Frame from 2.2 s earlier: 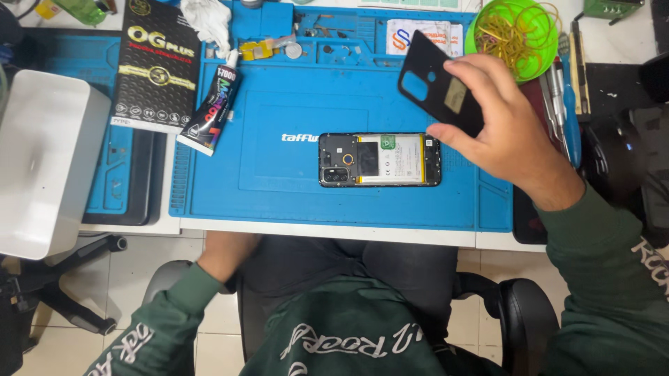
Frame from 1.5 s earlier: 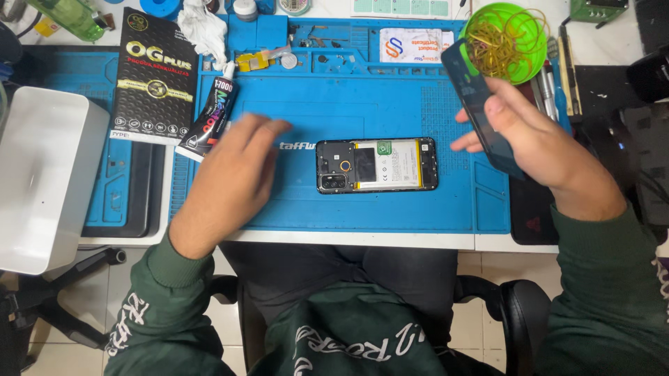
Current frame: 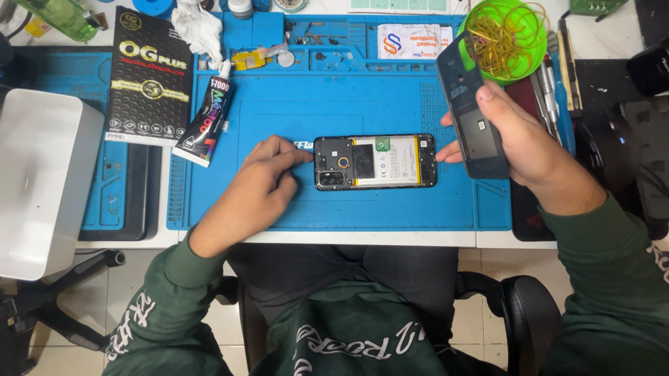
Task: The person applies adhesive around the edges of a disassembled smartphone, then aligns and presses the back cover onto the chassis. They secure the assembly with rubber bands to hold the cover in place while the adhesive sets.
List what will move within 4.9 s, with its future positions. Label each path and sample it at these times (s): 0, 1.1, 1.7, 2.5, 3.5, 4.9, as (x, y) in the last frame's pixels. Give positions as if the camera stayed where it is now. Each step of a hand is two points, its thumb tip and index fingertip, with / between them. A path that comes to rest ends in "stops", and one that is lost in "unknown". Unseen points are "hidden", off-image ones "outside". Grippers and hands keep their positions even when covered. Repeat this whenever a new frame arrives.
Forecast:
black phone back cover: (473, 107) (366, 151) (366, 153) (366, 155) (361, 156) (371, 157)
smartphone: (374, 162) (374, 162) (374, 162) (371, 156) (362, 156) (368, 157)
left hand: (285, 180)/(310, 157) (284, 159)/(301, 126) (301, 172)/(323, 142) (329, 183)/(332, 159) (335, 181)/(339, 156) (315, 184)/(325, 137)
right hand: (488, 90)/(453, 93) (372, 193)/(360, 148) (374, 197)/(360, 152) (374, 193)/(359, 155) (365, 184)/(351, 153) (422, 192)/(436, 121)

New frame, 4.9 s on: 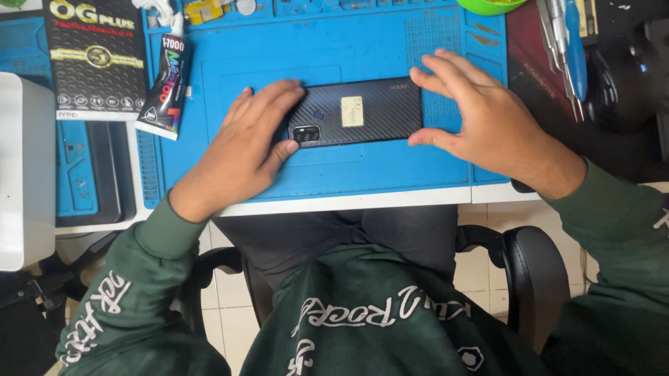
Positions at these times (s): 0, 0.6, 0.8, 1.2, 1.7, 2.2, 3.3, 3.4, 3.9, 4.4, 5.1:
left hand: (296, 146)/(301, 94) (297, 148)/(287, 108) (298, 149)/(288, 124) (294, 159)/(296, 144) (317, 145)/(307, 130) (330, 145)/(328, 100) (361, 143)/(357, 91) (357, 145)/(354, 92) (314, 145)/(301, 81) (309, 146)/(278, 102) (324, 139)/(310, 126)
right hand: (412, 146)/(424, 64) (411, 140)/(419, 91) (413, 141)/(419, 108) (413, 145)/(416, 125) (404, 141)/(398, 109) (390, 142)/(391, 108) (376, 143)/(365, 76) (382, 144)/(368, 76) (411, 141)/(405, 74) (414, 137)/(418, 86) (409, 133)/(417, 129)

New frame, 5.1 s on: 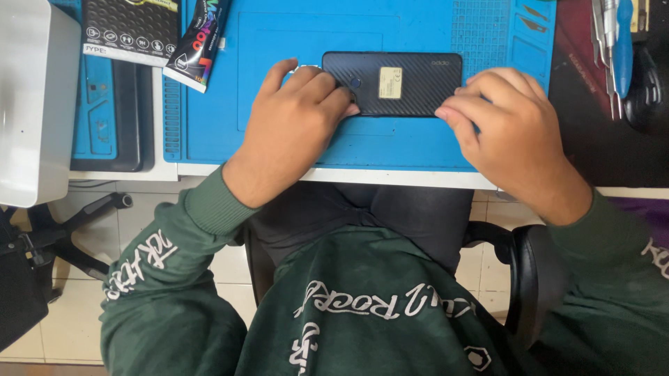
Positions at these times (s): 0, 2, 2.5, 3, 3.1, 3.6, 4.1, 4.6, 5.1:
black phone back cover: (392, 85) (393, 79) (395, 81) (395, 82) (397, 83) (393, 86) (388, 7) hidden hidden
smartphone: (392, 86) (393, 80) (395, 82) (395, 83) (397, 84) (393, 88) (387, 10) outside (385, 4)
left hand: (355, 110)/(344, 95) (358, 9)/outside (354, 132)/(392, 49) (357, 128)/(395, 80) (361, 128)/(397, 79) (360, 126)/(404, 79) (326, 83)/(368, 29) (312, 34)/outside (312, 42)/(387, 4)
right hand: (442, 115)/(451, 111) outside unknown

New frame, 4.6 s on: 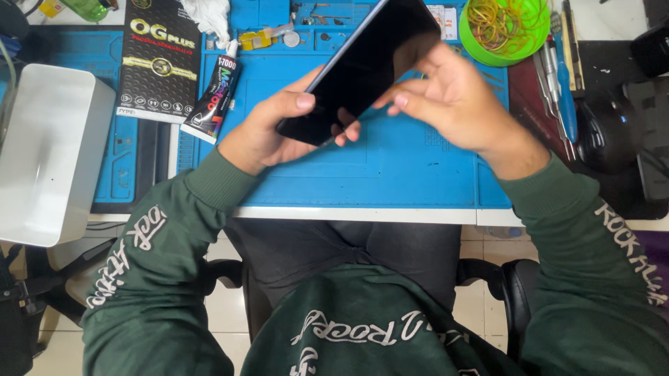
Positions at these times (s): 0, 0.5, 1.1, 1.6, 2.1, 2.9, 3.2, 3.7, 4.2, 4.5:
black phone back cover: hidden hidden hidden hidden (390, 98) (408, 102) (405, 105) (399, 101) (405, 126) (434, 206)
smartphone: (358, 71) (365, 76) (364, 82) (353, 74) (387, 103) (408, 102) (405, 105) (399, 101) (405, 130) (434, 206)
yellow rubber band: hidden hidden (383, 124) (384, 123) (418, 94) (385, 125) (387, 132) (385, 149) (369, 183) (385, 214)
left hand: (307, 99)/(361, 66) (306, 105)/(368, 74) (311, 112)/(372, 77) (292, 107)/(360, 69) (346, 149)/(363, 111) (380, 167)/(354, 91) (384, 171)/(353, 87) (380, 172)/(339, 82) (356, 219)/(351, 119) (361, 275)/(383, 200)
right hand: (400, 98)/(395, 60) (390, 91)/(381, 86) (402, 103)/(392, 70) (391, 84)/(375, 84) (580, 6)/outside (417, 148)/(406, 123) (392, 165)/(407, 125) (417, 200)/(419, 203) (506, 247)/(444, 220) (475, 145)/(466, 121)

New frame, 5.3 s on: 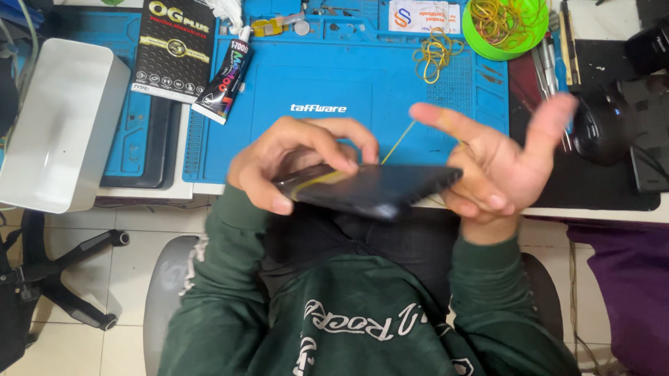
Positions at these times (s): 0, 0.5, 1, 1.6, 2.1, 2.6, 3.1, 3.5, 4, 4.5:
black phone back cover: (366, 188) (383, 83) (393, 98) (400, 138) (395, 140) (396, 136) (401, 117) (402, 96) (396, 98) hidden
smartphone: (368, 188) (383, 83) (393, 98) (400, 138) (395, 140) (396, 136) (401, 117) (402, 96) (396, 98) (387, 91)
yellow rubber band: (392, 148) (389, 92) (394, 99) (396, 137) (395, 141) (394, 136) (398, 117) (402, 96) (396, 98) (387, 94)
left hand: (280, 207)/(344, 170) (354, 139)/(362, 82) (357, 153)/(359, 83) (362, 156)/(364, 164) (354, 166)/(357, 152) (355, 178)/(359, 130) (357, 156)/(368, 93) (361, 137)/(374, 56) (355, 138)/(371, 55) (349, 98)/(364, 57)
right hand: (576, 100)/(417, 118) (400, 159)/(401, 126) (416, 148)/(471, 89) (402, 164)/(415, 122) (391, 172)/(409, 122) (400, 180)/(413, 103) (404, 162)/(418, 83) (411, 144)/(419, 59) (408, 142)/(407, 68) (424, 93)/(421, 65)

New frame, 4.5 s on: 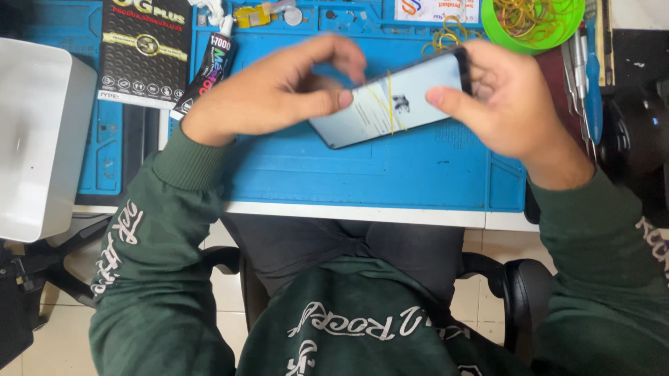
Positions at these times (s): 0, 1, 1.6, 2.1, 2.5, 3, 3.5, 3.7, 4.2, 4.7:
smartphone: (389, 101) (341, 43) (333, 50) (370, 94) (377, 102) (412, 128) (390, 152) (368, 133) (347, 132) (376, 169)
yellow rubber band: (389, 104) (339, 40) (337, 59) (363, 111) (360, 101) (370, 158) (358, 172) (347, 152) (347, 164) (347, 175)
yellow rubber band: hidden hidden (508, 16) (450, 79) (455, 66) (418, 133) (409, 183) (420, 199) (416, 177) (390, 166)
left hand: (345, 113)/(363, 63) (356, 60)/outside (327, 47)/outside (355, 100)/(409, 66) (381, 133)/(399, 64) (400, 186)/(382, 103) (391, 216)/(362, 113) (369, 181)/(355, 78) (344, 169)/(342, 87) (359, 211)/(391, 140)
right hand: (431, 102)/(430, 68) (446, 57)/(457, 59) (520, 2)/outside (481, 65)/(446, 27) (519, 60)/outside (460, 192)/(455, 144) (515, 264)/(474, 223) outside/(473, 299) (592, 338)/(487, 251) (528, 170)/(424, 130)

